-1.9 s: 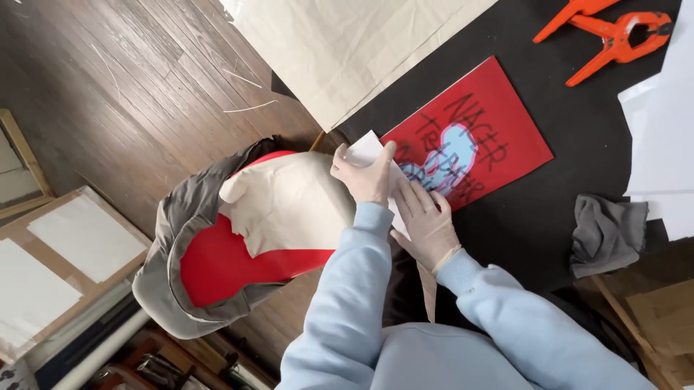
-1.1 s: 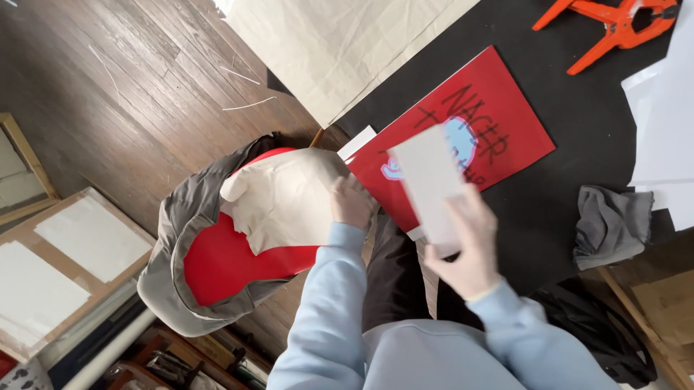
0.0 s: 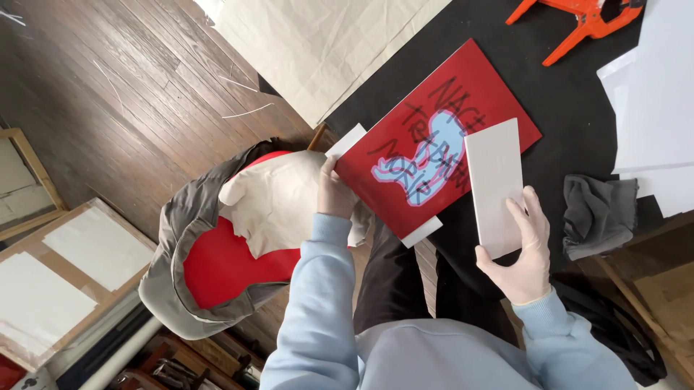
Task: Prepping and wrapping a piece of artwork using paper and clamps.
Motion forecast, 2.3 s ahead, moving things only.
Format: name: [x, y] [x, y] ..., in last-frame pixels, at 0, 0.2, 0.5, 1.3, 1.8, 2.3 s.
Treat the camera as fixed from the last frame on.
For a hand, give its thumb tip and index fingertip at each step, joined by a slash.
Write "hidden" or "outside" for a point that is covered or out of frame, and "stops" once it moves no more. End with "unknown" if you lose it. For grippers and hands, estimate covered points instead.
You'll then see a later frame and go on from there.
red illustrated booklet: [434, 141] [434, 141] [434, 141] [434, 141] [434, 141] [379, 110]
white rectangular board: [496, 186] [496, 189] [482, 192] outside hidden hidden
white rectangular board: [349, 143] [321, 157] [253, 201] hidden hidden hidden
left hand: [328, 159]/[345, 163] [297, 169]/[307, 171] [202, 215]/[209, 195] [275, 140]/[281, 121] [334, 192]/[325, 177] [349, 199]/[333, 178]
right hand: [479, 250]/[508, 200] [482, 252]/[511, 202] [476, 256]/[496, 208] outside outside [465, 115]/[469, 91]

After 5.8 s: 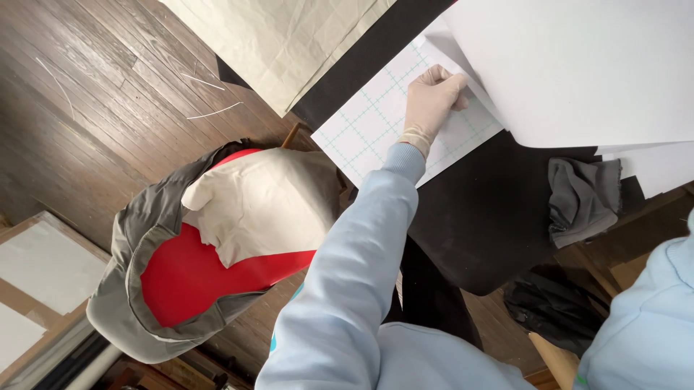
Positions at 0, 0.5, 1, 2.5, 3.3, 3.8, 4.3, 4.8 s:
red illustrated booklet: hidden hidden [541, 58] [519, 59] [508, 60] [512, 54] outside outside
white grid-printed backing sheet: [385, 125] [386, 118] [389, 115] [396, 110] [387, 127] [385, 127] [382, 117] [383, 100]
left hand: [462, 79]/[455, 88] [453, 78]/[448, 90] [445, 84]/[442, 82] [397, 112]/[377, 107] [388, 140]/[378, 157] [382, 134]/[375, 152] [379, 114]/[367, 128] [381, 118]/[374, 141]

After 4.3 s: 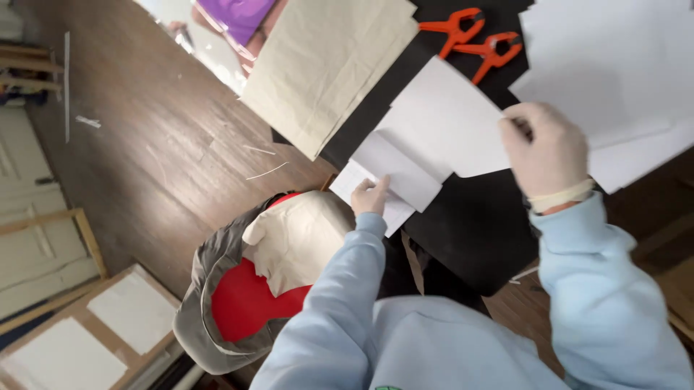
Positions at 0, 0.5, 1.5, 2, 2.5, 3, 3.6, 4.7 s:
red illustrated booklet: [434, 125] [435, 114] [441, 111] [439, 110] [432, 110] [430, 114] [428, 113] [434, 116]
white grid-printed backing sheet: [390, 177] [389, 166] [377, 193] [373, 182] [375, 179] [377, 178] [381, 186] [377, 185]
left hand: [387, 175]/[380, 185] [389, 178]/[386, 194] [370, 221]/[366, 234] [360, 204]/[329, 187] [349, 190]/[337, 180] [346, 191]/[344, 149] [350, 175]/[330, 172] [343, 193]/[335, 154]
right hand: [506, 119]/[512, 118] [510, 117]/[516, 114] [521, 109]/[527, 108] [522, 114]/[526, 114] [519, 112]/[527, 111] [516, 117]/[522, 116] [520, 116]/[526, 115] [522, 116]/[527, 112]

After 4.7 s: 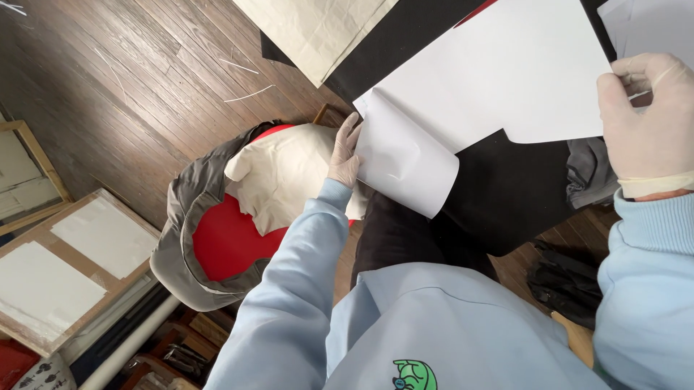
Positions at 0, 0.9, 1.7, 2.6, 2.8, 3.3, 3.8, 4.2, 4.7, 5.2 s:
white grid-printed backing sheet: [403, 155] [405, 150] [408, 169] [390, 170] [380, 176] [380, 181] [386, 170] [391, 142] [391, 154] [379, 184]
left hand: [364, 162]/[357, 116] [377, 129]/[358, 125] [391, 149]/[360, 132] [371, 153]/[367, 143] [363, 154]/[358, 132] [359, 161]/[361, 141] [358, 162]/[355, 123] [363, 159]/[343, 103] [361, 172]/[354, 128] [351, 197]/[339, 157]
right hand: [612, 86]/[618, 80] [616, 92]/[622, 82] [613, 82]/[618, 76] [615, 79]/[620, 73] [619, 82]/[621, 69] [617, 79]/[621, 68] [623, 76]/[622, 67] [625, 70]/[623, 61] [622, 63]/[617, 57] [619, 56]/[614, 49]

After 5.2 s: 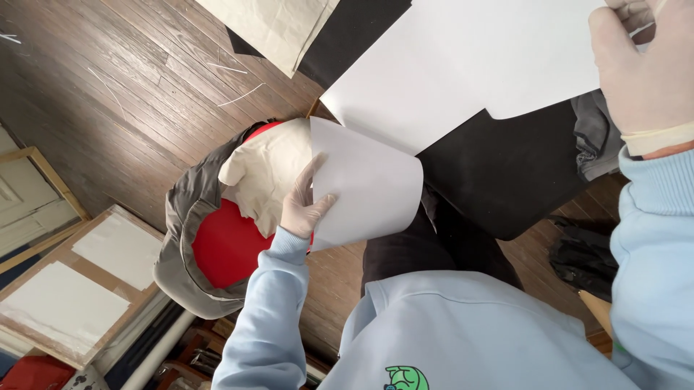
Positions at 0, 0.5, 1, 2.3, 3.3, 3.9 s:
red illustrated booklet: [461, 65] [459, 66] [455, 66] [470, 67] outside outside
white grid-printed backing sheet: [363, 184] [378, 200] [379, 207] [367, 247] outside [563, 22]
left hand: [335, 199]/[320, 158] [350, 210]/[324, 164] [353, 231]/[326, 187] [327, 293]/[305, 231] outside outside
right hand: [612, 34]/[606, 25] [614, 32]/[610, 23] [610, 30]/[608, 24] [609, 28]/[603, 23] [542, 65]/[574, 29] [558, 75]/[571, 56]

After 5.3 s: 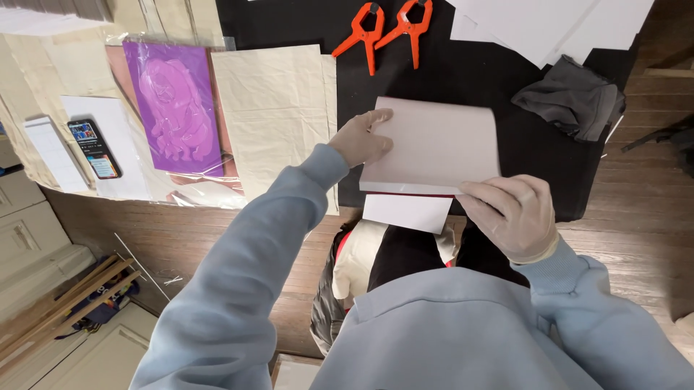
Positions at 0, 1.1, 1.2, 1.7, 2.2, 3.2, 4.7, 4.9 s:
white grid-printed backing sheet: [432, 146] [428, 146] [426, 146] [428, 147] [433, 151] [441, 160] [420, 166] [419, 167]
dark grey cloth: [570, 97] [570, 97] [570, 97] [570, 97] [570, 97] [567, 82] [433, 96] [432, 99]
left hand: [384, 149]/[389, 117] [393, 196]/[415, 172] [404, 211]/[405, 183] [426, 201]/[426, 208] [436, 206]/[423, 204] [423, 214]/[426, 211] [419, 217]/[424, 212] [415, 218]/[420, 211]
right hand: [463, 197]/[460, 193] [459, 202]/[453, 197] [459, 202]/[452, 197] [462, 218]/[450, 211] [467, 221]/[461, 210] [586, 95]/[582, 73] [451, 112]/[432, 96] [447, 111]/[431, 99]

